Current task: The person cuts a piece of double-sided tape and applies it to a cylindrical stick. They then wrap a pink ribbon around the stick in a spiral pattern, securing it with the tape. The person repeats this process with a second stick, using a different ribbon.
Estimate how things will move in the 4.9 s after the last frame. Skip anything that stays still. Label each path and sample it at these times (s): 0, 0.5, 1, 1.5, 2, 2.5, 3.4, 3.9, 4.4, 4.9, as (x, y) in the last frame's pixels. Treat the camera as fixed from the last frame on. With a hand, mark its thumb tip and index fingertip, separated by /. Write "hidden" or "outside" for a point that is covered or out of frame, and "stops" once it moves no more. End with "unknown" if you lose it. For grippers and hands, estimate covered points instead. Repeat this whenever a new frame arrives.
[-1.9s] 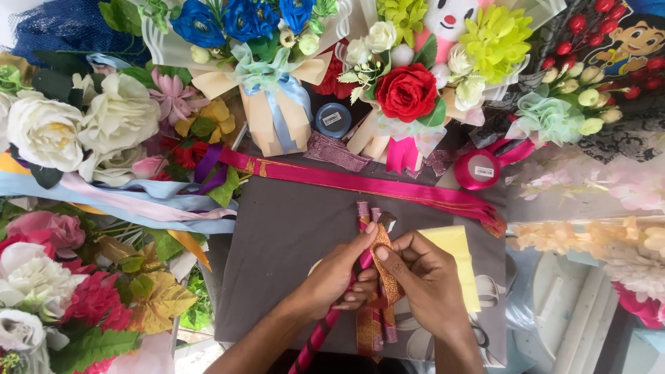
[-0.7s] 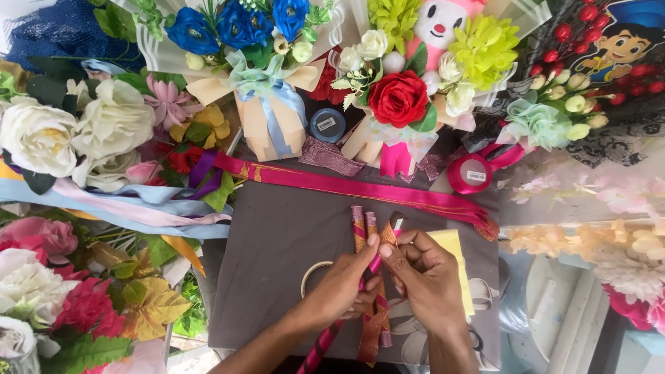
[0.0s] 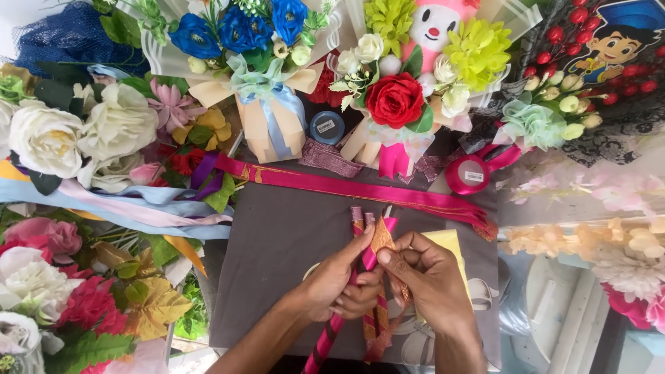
long stick wrapped in pink ribbon: (348, 291) (357, 288) (354, 282) (347, 280) (351, 277) (351, 279) (348, 277) (353, 277) (345, 268) (352, 273)
orange-gold glitter ribbon: (393, 272) (396, 262) (390, 261) (380, 261) (382, 264) (382, 265) (375, 252) (380, 252) (375, 253) (378, 257)
left hand: (371, 222)/(357, 280) (369, 226)/(377, 283) (373, 227)/(361, 275) (360, 223)/(349, 276) (360, 232)/(365, 286) (368, 232)/(357, 279) (359, 227)/(346, 279) (368, 227)/(356, 277) (355, 218)/(347, 268) (362, 227)/(351, 280)
right hand: (381, 255)/(391, 264) (385, 247)/(388, 258) (378, 247)/(380, 256) (371, 251)/(377, 252) (373, 247)/(374, 257) (371, 247)/(374, 260) (367, 256)/(364, 262) (372, 244)/(377, 260) (368, 243)/(379, 260) (371, 249)/(370, 258)

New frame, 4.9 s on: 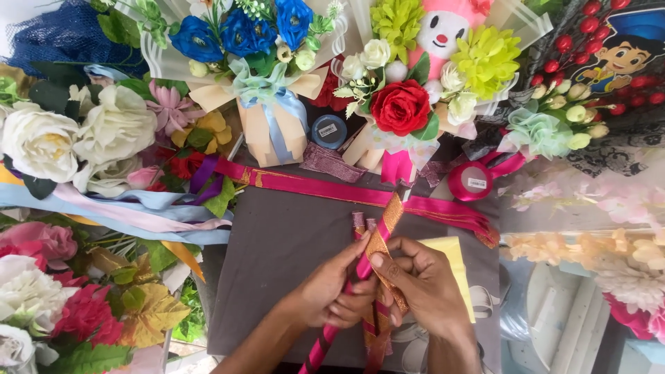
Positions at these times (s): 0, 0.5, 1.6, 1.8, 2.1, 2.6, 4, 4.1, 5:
long stick wrapped in pink ribbon: (355, 283) (360, 280) (362, 271) (361, 268) (363, 269) (358, 265) (363, 264) (363, 265) (377, 264)
orange-gold glitter ribbon: (381, 266) (388, 268) (387, 267) (386, 266) (387, 267) (382, 264) (384, 268) (385, 268) (395, 267)
left hand: (366, 235)/(354, 289) (375, 236)/(362, 282) (369, 235)/(374, 289) (369, 235)/(363, 283) (376, 236)/(362, 284) (363, 227)/(353, 278) (365, 233)/(355, 282) (364, 235)/(355, 283) (383, 241)/(367, 288)
right hand: (374, 258)/(374, 266) (377, 251)/(381, 263) (376, 250)/(368, 250) (375, 248)/(373, 255) (378, 250)/(372, 253) (373, 255)/(376, 270) (377, 259)/(383, 276) (377, 259)/(382, 275) (385, 254)/(387, 263)

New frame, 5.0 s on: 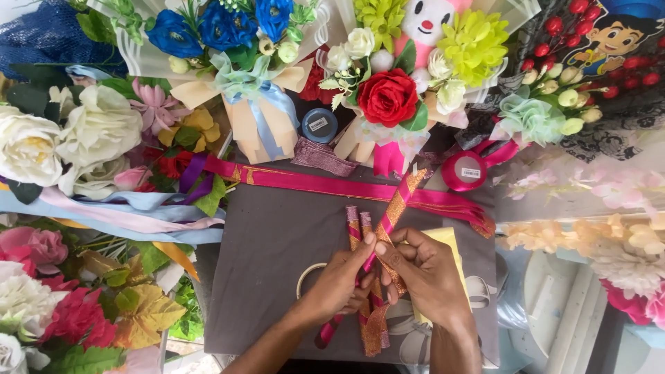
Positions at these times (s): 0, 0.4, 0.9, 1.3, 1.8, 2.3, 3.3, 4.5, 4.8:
long stick wrapped in pink ribbon: (369, 258) (364, 244) (362, 255) (372, 250) (369, 247) (365, 252) (372, 243) (381, 233) (382, 232)
orange-gold glitter ribbon: (388, 260) (381, 259) (376, 256) (382, 258) (380, 260) (377, 257) (381, 254) (384, 245) (383, 243)
left hand: (375, 234)/(360, 281) (363, 222)/(352, 273) (360, 230)/(342, 281) (367, 234)/(359, 289) (366, 229)/(355, 282) (361, 227)/(347, 283) (365, 228)/(357, 280) (372, 234)/(357, 283) (370, 233)/(356, 281)
right hand: (377, 247)/(379, 256) (372, 251)/(381, 265) (368, 253)/(364, 245) (373, 250)/(375, 262) (372, 253)/(367, 256) (371, 256)/(374, 247) (373, 254)/(366, 249) (377, 250)/(378, 260) (376, 251)/(373, 257)

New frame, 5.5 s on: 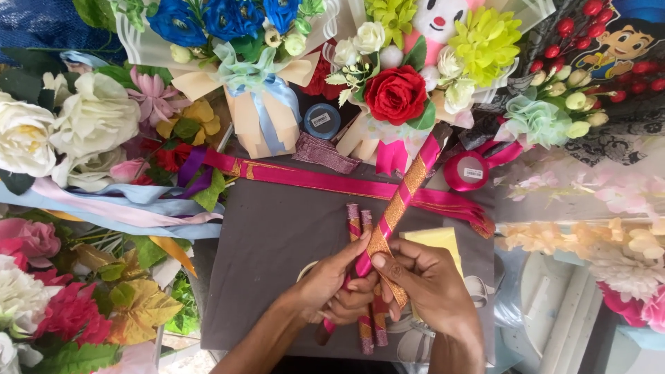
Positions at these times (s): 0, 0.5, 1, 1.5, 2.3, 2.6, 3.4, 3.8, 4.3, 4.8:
long stick wrapped in pink ribbon: (383, 233) (395, 229) (387, 223) (388, 227) (397, 224) (389, 216) (393, 226) (402, 220) (390, 210) (396, 211)
orange-gold glitter ribbon: (379, 249) (391, 243) (385, 243) (381, 247) (391, 240) (383, 243) (384, 247) (390, 244) (380, 244) (381, 247)
left hand: (366, 229)/(350, 285) (381, 232)/(370, 284) (372, 227)/(362, 277) (367, 230)/(355, 284) (379, 233)/(367, 283) (371, 223)/(359, 276) (372, 230)/(360, 288) (378, 234)/(367, 286) (368, 224)/(356, 278) (369, 226)/(356, 281)
right hand: (375, 260)/(365, 261) (385, 251)/(389, 262) (382, 255)/(386, 266) (377, 259)/(380, 252) (384, 251)/(395, 261) (381, 257)/(384, 273) (379, 263)/(375, 267) (383, 256)/(386, 264) (379, 261)/(389, 276) (376, 261)/(373, 255)

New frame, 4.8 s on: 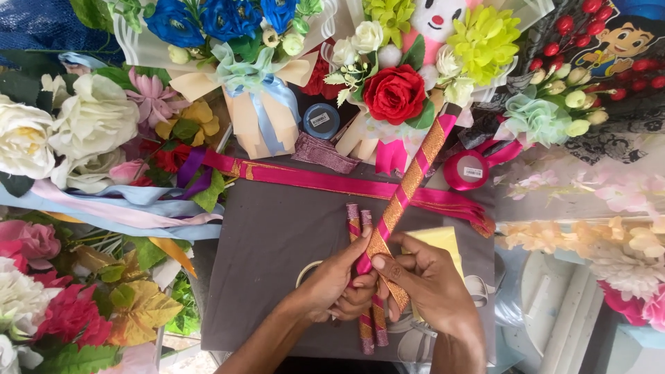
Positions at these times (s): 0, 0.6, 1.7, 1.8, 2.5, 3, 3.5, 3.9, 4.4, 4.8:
long stick wrapped in pink ribbon: (394, 211) (400, 209) (398, 206) (400, 208) (410, 209) (399, 197) (404, 203) (411, 202) (405, 190) (408, 194)
left hand: (367, 226)/(354, 281) (373, 232)/(368, 290) (369, 227)/(355, 284) (371, 229)/(358, 288) (379, 236)/(369, 289) (369, 229)/(355, 282) (369, 231)/(356, 289) (377, 235)/(369, 288) (367, 229)/(359, 280) (369, 228)/(357, 282)
right hand: (374, 261)/(371, 255) (378, 257)/(381, 266) (377, 261)/(385, 258) (376, 263)/(370, 254) (385, 258)/(391, 268) (379, 263)/(388, 276) (377, 264)/(373, 266) (382, 256)/(389, 262) (382, 263)/(388, 275) (377, 261)/(383, 253)

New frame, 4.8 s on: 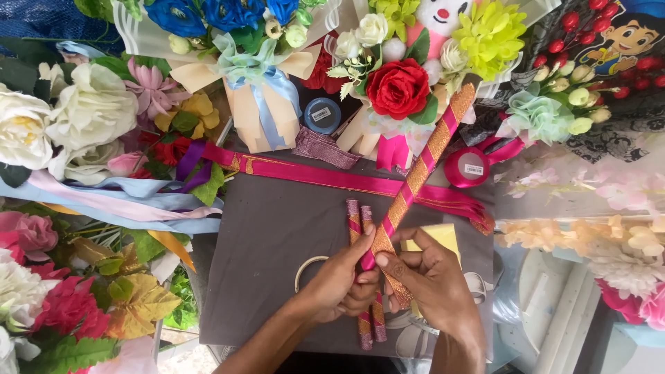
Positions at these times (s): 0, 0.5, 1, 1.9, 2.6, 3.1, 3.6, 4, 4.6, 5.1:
long stick wrapped in pink ribbon: (410, 190) (427, 194) (421, 189) (422, 189) (431, 185) (424, 178) (431, 178) (433, 179) (431, 175) (445, 181)
orange-gold glitter ribbon: (382, 244) (392, 247) (389, 245) (384, 251) (392, 248) (384, 249) (391, 251) (391, 252) (384, 252) (393, 260)
left hand: (371, 224)/(357, 278) (380, 233)/(374, 289) (377, 232)/(366, 284) (375, 231)/(359, 284) (379, 233)/(383, 293) (373, 222)/(360, 280) (378, 237)/(381, 292) (379, 238)/(392, 297) (369, 229)/(369, 288) (375, 245)/(391, 299)
right hand: (378, 257)/(384, 249) (387, 258)/(391, 265) (385, 257)/(392, 260) (380, 267)/(374, 267) (386, 261)/(392, 268) (382, 264)/(387, 254) (386, 264)/(393, 271) (385, 264)/(395, 271) (383, 266)/(390, 259) (389, 273)/(398, 281)

